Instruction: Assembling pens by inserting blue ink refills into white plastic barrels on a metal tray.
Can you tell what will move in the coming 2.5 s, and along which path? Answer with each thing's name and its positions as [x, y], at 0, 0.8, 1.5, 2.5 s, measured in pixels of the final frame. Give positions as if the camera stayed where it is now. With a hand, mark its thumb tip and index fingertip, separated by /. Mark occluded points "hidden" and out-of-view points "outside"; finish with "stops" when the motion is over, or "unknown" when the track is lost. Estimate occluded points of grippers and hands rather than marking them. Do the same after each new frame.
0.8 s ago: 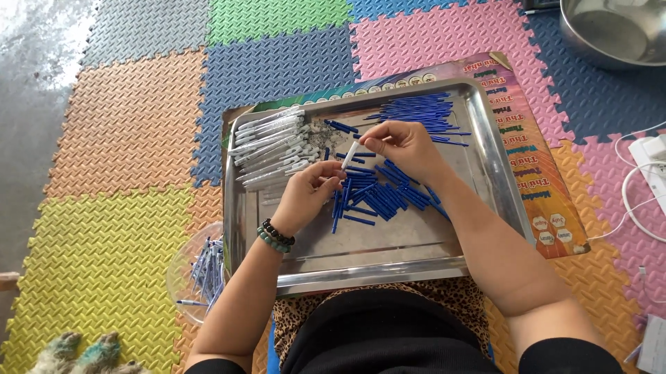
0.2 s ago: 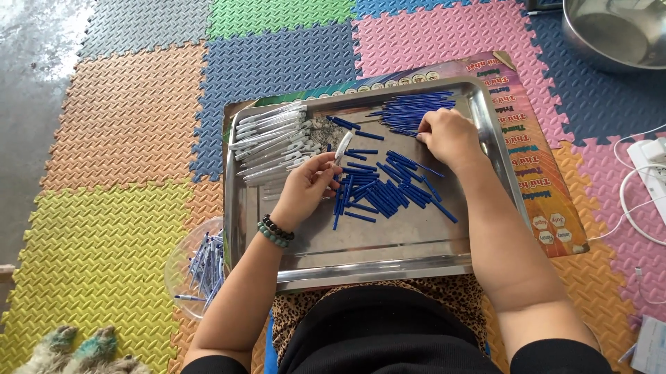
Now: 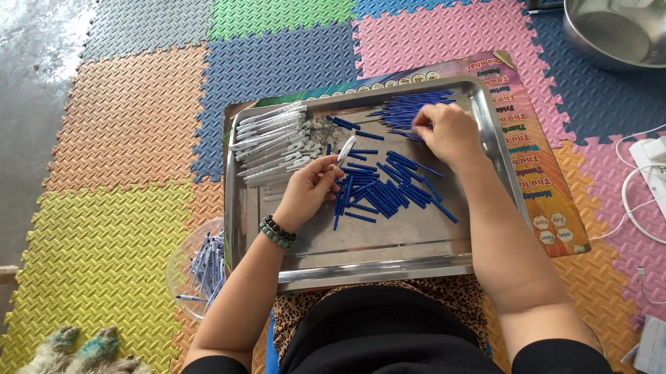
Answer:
thin blue ink refill: [406, 131] [370, 145] hidden hidden
right hand: [418, 129]/[417, 127] [374, 139]/[366, 138] [369, 134]/[363, 114] [377, 123]/[372, 116]

